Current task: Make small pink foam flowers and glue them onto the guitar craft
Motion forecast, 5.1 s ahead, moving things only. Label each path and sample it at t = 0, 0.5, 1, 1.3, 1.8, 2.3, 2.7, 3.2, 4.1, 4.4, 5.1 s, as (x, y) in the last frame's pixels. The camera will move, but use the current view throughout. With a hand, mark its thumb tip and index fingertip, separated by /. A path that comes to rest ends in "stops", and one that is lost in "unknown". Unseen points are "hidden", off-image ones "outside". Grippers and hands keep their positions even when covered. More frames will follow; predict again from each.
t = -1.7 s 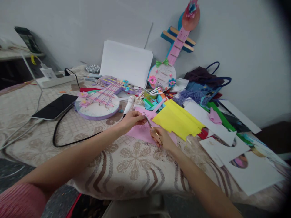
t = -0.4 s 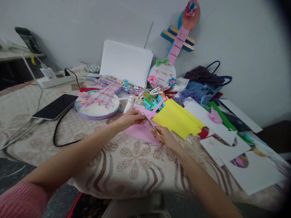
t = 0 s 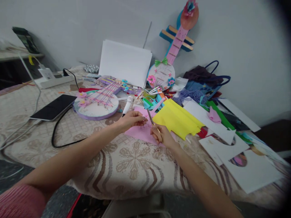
left hand: (147, 118)/(142, 119) (150, 123)/(147, 124) (149, 124)/(146, 125) (146, 118)/(143, 119) (145, 115)/(141, 117) stops
right hand: (150, 127)/(152, 134) (149, 126)/(150, 128) (149, 125)/(151, 129) (150, 127)/(151, 135) (148, 129)/(152, 137) (147, 129)/(152, 137) (147, 130)/(151, 137) (147, 129)/(152, 137) (148, 128)/(153, 137) stops

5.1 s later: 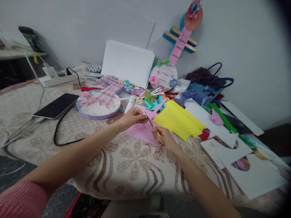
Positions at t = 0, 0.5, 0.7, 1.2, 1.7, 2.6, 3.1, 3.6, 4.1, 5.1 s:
gold-handled scissors: (153, 127) (154, 127) (153, 126) (159, 120) (159, 121) (166, 119) (169, 117) (170, 117) (170, 119) (169, 116)
small pink foam piece: (147, 117) (147, 117) (147, 117) (150, 124) (151, 126) hidden hidden hidden hidden hidden
left hand: (148, 116)/(144, 117) (147, 117)/(144, 117) (147, 118)/(144, 118) (151, 126)/(148, 125) (152, 125)/(149, 128) (139, 121)/(140, 124) (138, 117)/(139, 120) (140, 115)/(139, 119) (144, 117)/(146, 117) (146, 116)/(148, 117)
right hand: (151, 130)/(156, 138) (151, 131)/(156, 139) (152, 128)/(155, 137) (152, 129)/(153, 131) (153, 131)/(153, 132) (158, 122)/(160, 127) (161, 121)/(162, 126) (166, 123)/(170, 126) (169, 121)/(170, 120) (170, 121)/(167, 120)

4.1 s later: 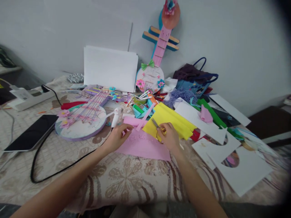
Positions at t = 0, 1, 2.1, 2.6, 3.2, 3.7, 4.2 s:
gold-handled scissors: (158, 128) (157, 126) (163, 134) stops
long pink foam strip: (145, 117) (145, 117) (147, 119) (159, 118) (156, 121) (164, 124) (161, 122)
left hand: (130, 132)/(133, 130) (131, 131)/(134, 131) (140, 126)/(139, 124) (138, 137)/(141, 134) (142, 135)/(142, 134) (142, 135)/(139, 131) (143, 136)/(140, 136)
right hand: (158, 130)/(159, 128) (159, 130)/(156, 129) (148, 125)/(145, 131) (147, 127)/(149, 130) (146, 131)/(146, 132) stops

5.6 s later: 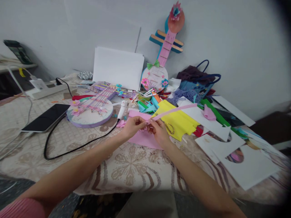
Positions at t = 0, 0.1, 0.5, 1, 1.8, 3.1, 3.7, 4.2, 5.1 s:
long pink foam strip: (171, 111) (170, 111) (167, 112) (172, 115) (175, 115) (173, 112) (172, 117) (173, 118) (174, 119)

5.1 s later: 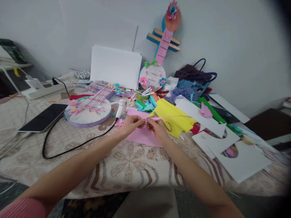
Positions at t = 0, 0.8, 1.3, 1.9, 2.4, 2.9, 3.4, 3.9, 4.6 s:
gold-handled scissors: (165, 124) (165, 124) (165, 124) (165, 124) (165, 124) (160, 122) (160, 120) (149, 124) (146, 126)
long pink foam strip: (171, 117) (172, 120) (174, 122) (170, 119) (168, 115) (156, 107) (151, 110) (149, 104) (154, 113)
left hand: (147, 120)/(144, 125) (147, 123)/(145, 126) (146, 123)/(144, 124) (145, 122)/(143, 122) (143, 117)/(140, 120) (140, 113)/(137, 116) (138, 112)/(137, 115) (137, 111)/(135, 113) (140, 114)/(139, 117)
right hand: (148, 119)/(148, 122) (147, 120)/(148, 123) (148, 121)/(148, 123) (146, 122)/(146, 123) (148, 121)/(148, 123) (161, 126)/(166, 124) (161, 126)/(163, 123) (149, 128)/(151, 136) (145, 128)/(147, 136)

